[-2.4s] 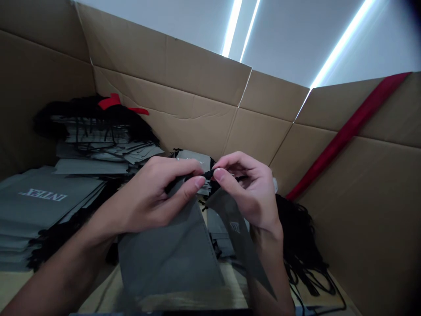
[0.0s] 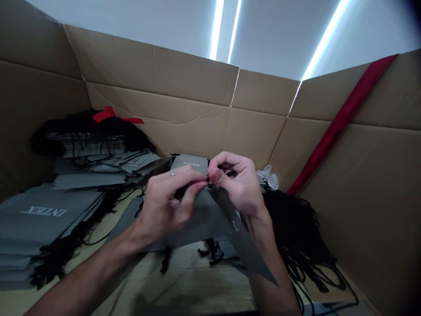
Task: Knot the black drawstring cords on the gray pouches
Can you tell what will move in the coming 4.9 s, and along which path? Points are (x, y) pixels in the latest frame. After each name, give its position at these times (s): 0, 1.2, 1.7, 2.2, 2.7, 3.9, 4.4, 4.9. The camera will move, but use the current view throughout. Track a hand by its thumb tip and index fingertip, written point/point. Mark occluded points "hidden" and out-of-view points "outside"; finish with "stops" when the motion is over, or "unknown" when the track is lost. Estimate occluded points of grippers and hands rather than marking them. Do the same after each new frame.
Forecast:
gray INTEX drawstring pouch: (172, 230) (162, 205) (180, 211) (149, 218) (145, 199) (147, 201) (147, 200) (169, 168)
gray INTEX drawstring pouch: (240, 233) (195, 207) (216, 234) (193, 215) (206, 218) (193, 209) (196, 206) hidden
left hand: (201, 182)/(207, 188) (191, 161)/(190, 163) (188, 163)/(195, 167) (187, 161)/(193, 164) (184, 167)/(196, 161) (181, 165)/(194, 160) (175, 152)/(179, 149) unknown
right hand: (199, 176)/(210, 176) (207, 166)/(212, 170) (219, 180)/(210, 168) (213, 172)/(213, 169) (210, 164)/(212, 166) (207, 166)/(212, 165) (217, 163)/(216, 162) (195, 189)/(171, 182)

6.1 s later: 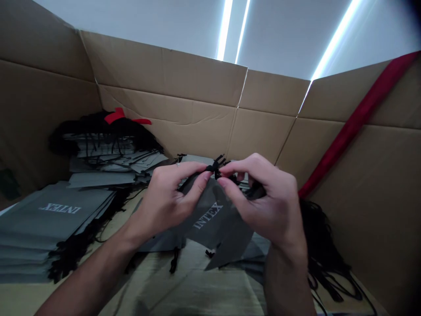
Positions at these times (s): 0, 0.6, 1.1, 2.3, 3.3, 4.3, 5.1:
gray INTEX drawstring pouch: (199, 217) (193, 224) (191, 227) (179, 238) (179, 239) (185, 236) (187, 246)
gray INTEX drawstring pouch: (234, 239) (225, 237) (224, 239) (217, 234) (225, 259) (233, 259) (242, 266)
left hand: (206, 174)/(211, 172) (206, 181)/(213, 179) (205, 191)/(206, 195) (214, 190)/(213, 174) (213, 187)/(213, 183) (213, 192)/(215, 201) (215, 196)/(213, 207)
right hand: (225, 177)/(223, 175) (222, 183)/(218, 179) (218, 189)/(213, 185) (220, 183)/(218, 181) (214, 179)/(214, 179) (207, 196)/(216, 190) (203, 204)/(214, 192)

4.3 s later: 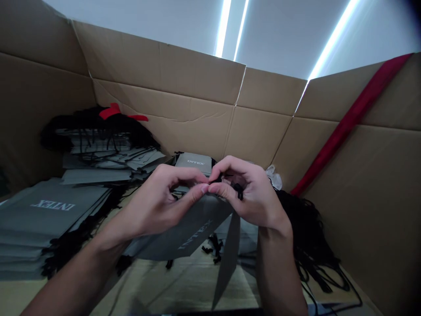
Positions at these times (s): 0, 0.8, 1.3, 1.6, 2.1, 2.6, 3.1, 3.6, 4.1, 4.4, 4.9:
gray INTEX drawstring pouch: (181, 231) (182, 241) (202, 257) (194, 239) (186, 222) (183, 240) (184, 241) (183, 234) (184, 240) (182, 246) (182, 229)
gray INTEX drawstring pouch: (228, 253) (235, 259) (268, 260) (242, 246) (234, 247) (216, 248) (226, 244) (226, 249) (215, 246) (225, 245) (230, 238)
left hand: (209, 188)/(211, 198) (211, 193)/(208, 203) (220, 205)/(214, 222) (209, 188)/(207, 200) (208, 180)/(210, 178) (209, 180)/(203, 175) (211, 178)/(203, 172) (211, 181)/(207, 174) (211, 187)/(204, 183) (219, 185)/(214, 178) (219, 177)/(214, 178)
right hand: (203, 192)/(212, 187) (199, 199)/(210, 188) (225, 192)/(226, 185) (212, 187)/(217, 167) (209, 173)/(212, 168) (209, 172)/(206, 176) (203, 170)/(209, 170) (205, 172)/(209, 173) (214, 176)/(211, 180) (212, 170)/(215, 176) (214, 167)/(217, 167)

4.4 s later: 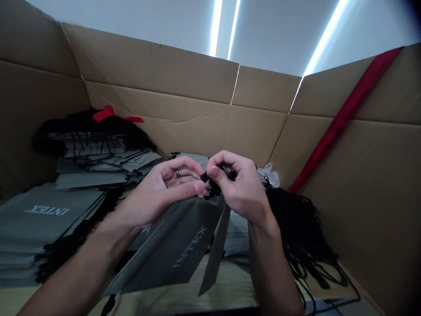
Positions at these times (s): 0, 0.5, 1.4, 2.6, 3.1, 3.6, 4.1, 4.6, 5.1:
gray INTEX drawstring pouch: (171, 248) (172, 231) (167, 239) (170, 238) (153, 183) (155, 187) (158, 209) (159, 227) (162, 218)
gray INTEX drawstring pouch: (216, 246) (222, 239) (206, 252) (237, 259) (216, 241) (201, 233) (228, 241) (196, 252) (174, 253)
left hand: (210, 186)/(205, 179) (209, 177)/(206, 178) (201, 171)/(191, 169) (210, 196)/(208, 214) (203, 178)/(206, 175) (194, 174)/(198, 185) (194, 172)/(193, 190) (197, 173)/(192, 190) (196, 175)/(195, 184)
right hand: (204, 170)/(207, 176) (205, 167)/(209, 166) (192, 168)/(198, 171) (202, 183)/(206, 183) (204, 167)/(204, 169) (201, 165)/(204, 172) (221, 154)/(222, 171) (212, 172)/(217, 169) (193, 178)/(197, 174)

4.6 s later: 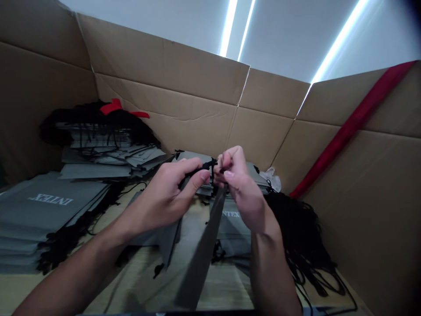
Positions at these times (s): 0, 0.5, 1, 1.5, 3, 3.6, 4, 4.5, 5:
gray INTEX drawstring pouch: (168, 224) (170, 215) (152, 225) (145, 181) (151, 176) (157, 175) (169, 209) (164, 208) (169, 178)
gray INTEX drawstring pouch: (203, 250) (183, 250) (202, 215) (210, 219) (208, 235) (207, 225) (211, 237) (199, 268) (212, 234)
left hand: (206, 172)/(200, 189) (205, 174)/(204, 183) (194, 170)/(189, 181) (197, 171)/(197, 182) (198, 178)/(202, 187) (206, 185)/(209, 194) (201, 176)/(199, 195) (158, 135)/(175, 152) (145, 145)/(154, 167)
right hand: (221, 172)/(225, 169) (204, 177)/(206, 173) (216, 170)/(215, 164) (224, 168)/(219, 162) (203, 180)/(206, 169) (201, 180)/(214, 176) (208, 186)/(214, 169) (166, 209)/(178, 194) (203, 179)/(205, 181)

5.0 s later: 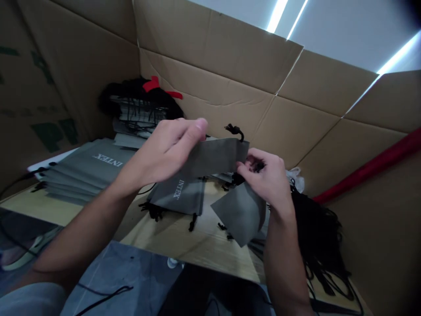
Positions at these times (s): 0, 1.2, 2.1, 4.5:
gray INTEX drawstring pouch: (209, 158) (178, 189) (180, 192) (183, 195)
gray INTEX drawstring pouch: (240, 213) (218, 226) (227, 244) (263, 217)
left hand: (201, 124)/(199, 146) (177, 175)/(174, 175) (177, 204)/(171, 174) unknown
right hand: (237, 165)/(238, 167) (193, 185)/(197, 183) (196, 207)/(196, 202) (245, 189)/(246, 188)

